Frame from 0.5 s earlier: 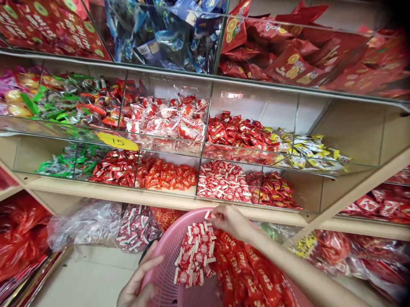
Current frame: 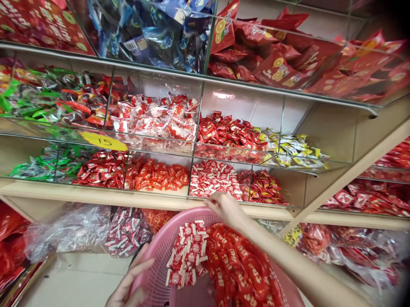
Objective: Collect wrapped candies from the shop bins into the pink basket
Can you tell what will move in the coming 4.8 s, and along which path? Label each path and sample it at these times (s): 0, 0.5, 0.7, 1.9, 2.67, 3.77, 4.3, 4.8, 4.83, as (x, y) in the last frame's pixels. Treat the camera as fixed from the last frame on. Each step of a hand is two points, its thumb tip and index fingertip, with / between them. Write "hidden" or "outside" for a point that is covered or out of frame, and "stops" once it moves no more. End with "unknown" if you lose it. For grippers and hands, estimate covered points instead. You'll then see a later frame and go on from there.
pink plastic basket: hidden (217, 267) (220, 271) (218, 284) (220, 278) (221, 286) stops
right hand: (206, 201)/(208, 207) (220, 191)/(216, 188) (219, 191)/(216, 188) (196, 279)/(197, 277) (211, 212)/(216, 212) unknown

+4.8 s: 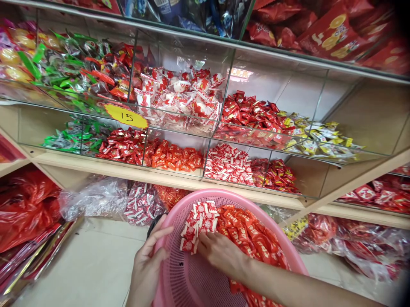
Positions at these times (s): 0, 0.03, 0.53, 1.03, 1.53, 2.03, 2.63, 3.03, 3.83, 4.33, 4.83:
pink plastic basket: (231, 253) (231, 253) (230, 251) (234, 249) (233, 249) (233, 245) (232, 246) (229, 242) (234, 248) (234, 252) (234, 252)
red and white wrapped candy: hidden hidden hidden hidden hidden hidden hidden hidden (231, 179) (202, 208) hidden
right hand: (203, 250)/(201, 247) (204, 250)/(201, 247) (202, 247)/(203, 245) (237, 176)/(246, 176) (240, 178)/(239, 179) (242, 172)/(242, 169) (212, 244)/(212, 244) (211, 236)/(210, 237) (231, 180)/(232, 184) (205, 208)/(205, 212) (186, 247)/(188, 246)

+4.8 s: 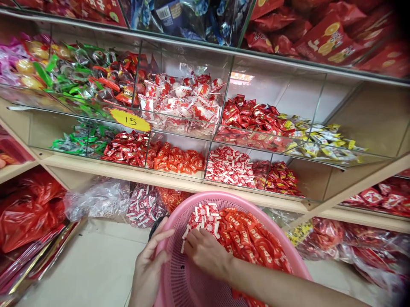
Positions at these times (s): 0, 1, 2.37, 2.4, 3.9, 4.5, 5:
right hand: (187, 250)/(190, 249) (215, 171)/(210, 166) (208, 197)/(209, 199) (207, 199)/(209, 202) (206, 218)/(204, 217) (191, 221)/(194, 221) (196, 215)/(199, 214)

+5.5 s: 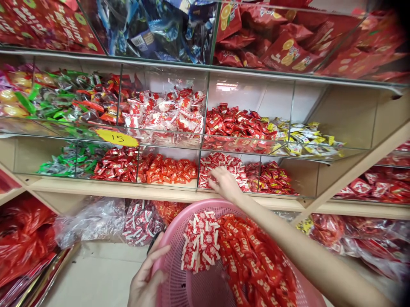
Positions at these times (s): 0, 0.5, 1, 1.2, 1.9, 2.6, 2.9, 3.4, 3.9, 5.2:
pink plastic basket: (234, 258) (234, 257) (235, 262) (235, 263) (234, 266) (234, 267) (233, 267) stops
red and white wrapped candy: hidden hidden (213, 180) (213, 178) (201, 247) hidden hidden hidden hidden hidden
right hand: (209, 179)/(208, 179) (210, 177)/(212, 177) (210, 179)/(209, 179) (210, 180)/(209, 178) (204, 260)/(207, 262) (179, 289)/(182, 282) (185, 274)/(187, 270) (186, 263)/(187, 258) (186, 260)/(188, 255) (195, 230)/(198, 225)

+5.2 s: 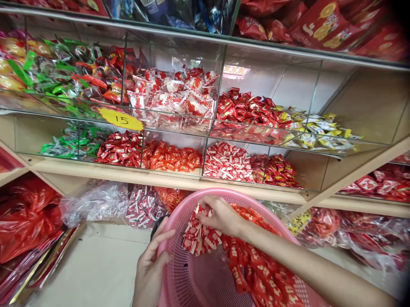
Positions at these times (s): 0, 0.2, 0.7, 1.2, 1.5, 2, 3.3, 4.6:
pink plastic basket: (238, 253) (238, 254) (238, 254) (238, 255) (236, 252) (238, 246) (238, 242) (238, 246)
right hand: (198, 216)/(201, 211) (194, 235)/(196, 227) (182, 257)/(186, 238) (187, 241)/(188, 239) (185, 246)/(186, 237) (219, 164)/(218, 158) (216, 162)/(217, 155) (209, 222)/(201, 213)

